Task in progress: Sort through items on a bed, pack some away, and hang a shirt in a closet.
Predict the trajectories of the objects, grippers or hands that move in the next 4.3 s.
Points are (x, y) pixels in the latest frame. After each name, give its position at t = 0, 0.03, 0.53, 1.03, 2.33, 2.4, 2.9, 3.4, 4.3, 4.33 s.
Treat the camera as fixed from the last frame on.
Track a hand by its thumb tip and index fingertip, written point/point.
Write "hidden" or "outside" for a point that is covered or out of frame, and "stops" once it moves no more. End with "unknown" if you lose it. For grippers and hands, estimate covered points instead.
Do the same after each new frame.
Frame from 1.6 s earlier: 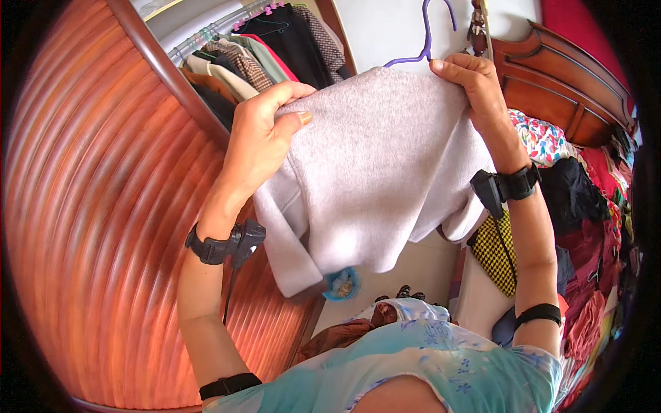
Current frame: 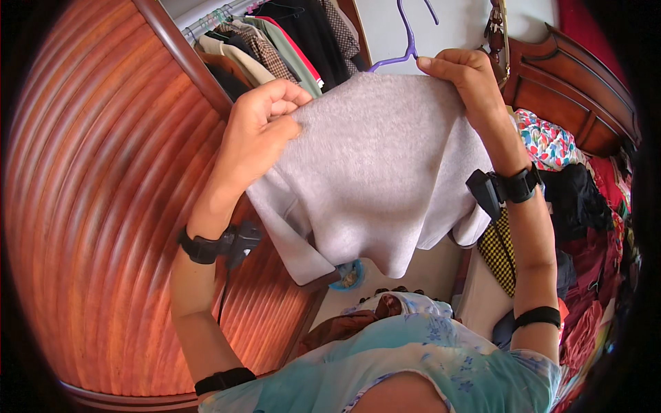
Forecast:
light grey sweater: (367, 167) (366, 168) (368, 168) (368, 174) (387, 176) (385, 174) (378, 170) (391, 172) (368, 175) (370, 175)
purple plastic hanger: (411, 47) (410, 49) (404, 55) (382, 77) (320, 112) (318, 113) (293, 118) (331, 97) (334, 89) (337, 89)
left hand: (292, 129)/(311, 108) (290, 131)/(311, 109) (308, 128)/(320, 114) (303, 111)/(317, 88) (337, 112)/(324, 129) (336, 114)/(322, 131) (312, 118)/(303, 134) (345, 94)/(335, 116) (340, 83)/(347, 101) (342, 80)/(349, 99)
right hand: (421, 62)/(432, 80) (421, 62)/(431, 80) (415, 68)/(424, 83) (395, 89)/(405, 97) (472, 161)/(466, 158) (471, 163)/(463, 157) (483, 131)/(479, 119) (491, 156)/(497, 146) (355, 247)/(344, 201) (352, 247)/(340, 198)

